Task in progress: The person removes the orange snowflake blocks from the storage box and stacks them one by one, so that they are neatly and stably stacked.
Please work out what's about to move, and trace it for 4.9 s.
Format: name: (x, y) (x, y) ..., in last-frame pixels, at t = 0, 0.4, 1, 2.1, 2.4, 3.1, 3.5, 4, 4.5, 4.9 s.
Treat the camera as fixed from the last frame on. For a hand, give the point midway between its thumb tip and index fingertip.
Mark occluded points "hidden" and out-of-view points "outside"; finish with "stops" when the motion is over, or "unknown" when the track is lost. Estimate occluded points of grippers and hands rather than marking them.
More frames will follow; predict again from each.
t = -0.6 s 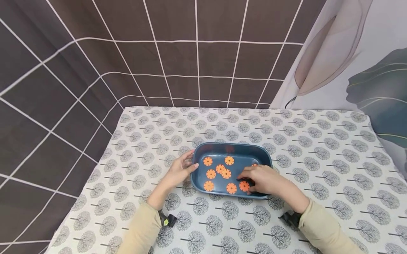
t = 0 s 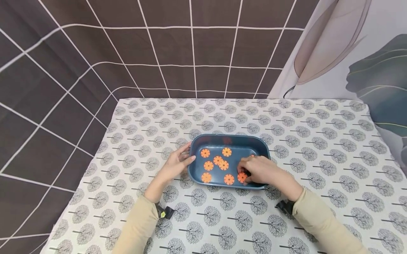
orange snowflake block: (242, 178) (242, 178) (242, 175) (253, 162) (266, 157) (285, 161) (284, 168) (280, 171) stops
right hand: (245, 181) (244, 180) (244, 178) (254, 166) (268, 161) (289, 165) (286, 171) (280, 173) stops

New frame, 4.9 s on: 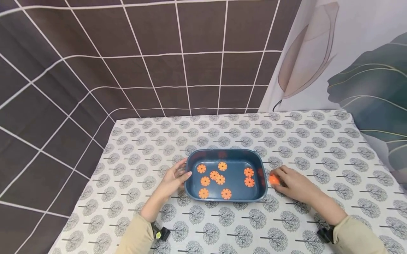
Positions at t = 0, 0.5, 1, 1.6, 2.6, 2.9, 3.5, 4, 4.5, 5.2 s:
right hand: (275, 182) (275, 180) (274, 171) (267, 167) (246, 180) (246, 181) (250, 181) (251, 184) stops

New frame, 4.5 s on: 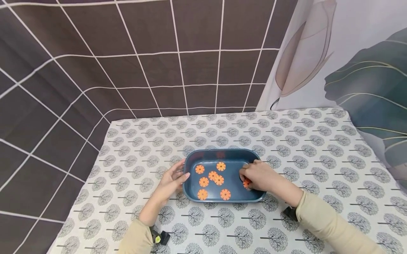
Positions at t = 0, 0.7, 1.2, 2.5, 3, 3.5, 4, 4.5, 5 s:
orange snowflake block: (247, 184) (247, 182) (245, 181) (249, 173) (257, 170) (261, 168) (272, 170) (274, 175) (274, 179)
right hand: (249, 188) (248, 186) (246, 184) (249, 176) (257, 174) (262, 170) (273, 172) (275, 178) (275, 180)

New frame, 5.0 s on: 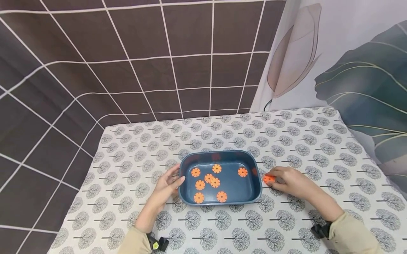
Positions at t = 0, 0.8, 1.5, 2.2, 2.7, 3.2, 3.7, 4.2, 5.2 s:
right hand: (270, 181) (269, 182) (269, 181) (271, 170) (267, 162) (260, 158) (249, 160) (243, 166) (239, 173)

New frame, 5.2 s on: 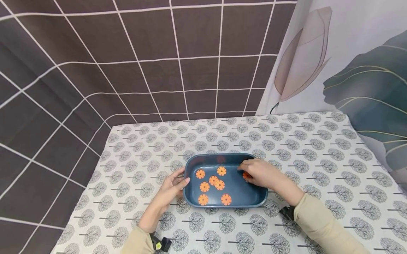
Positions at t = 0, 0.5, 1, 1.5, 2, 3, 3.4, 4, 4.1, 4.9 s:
orange snowflake block: (247, 176) (246, 176) (247, 177) (246, 178) (244, 176) (248, 174) (256, 173) (267, 171) (269, 172) (276, 180)
right hand: (244, 176) (248, 176) (251, 177) (252, 180) (249, 181) (250, 176) (258, 176) (270, 175) (272, 175) (277, 185)

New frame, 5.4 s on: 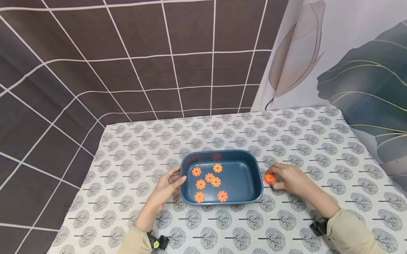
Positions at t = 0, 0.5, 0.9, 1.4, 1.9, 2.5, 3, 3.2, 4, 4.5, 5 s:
right hand: (271, 182) (271, 182) (270, 180) (272, 171) (269, 161) (254, 166) (234, 172) (228, 176) (223, 196) stops

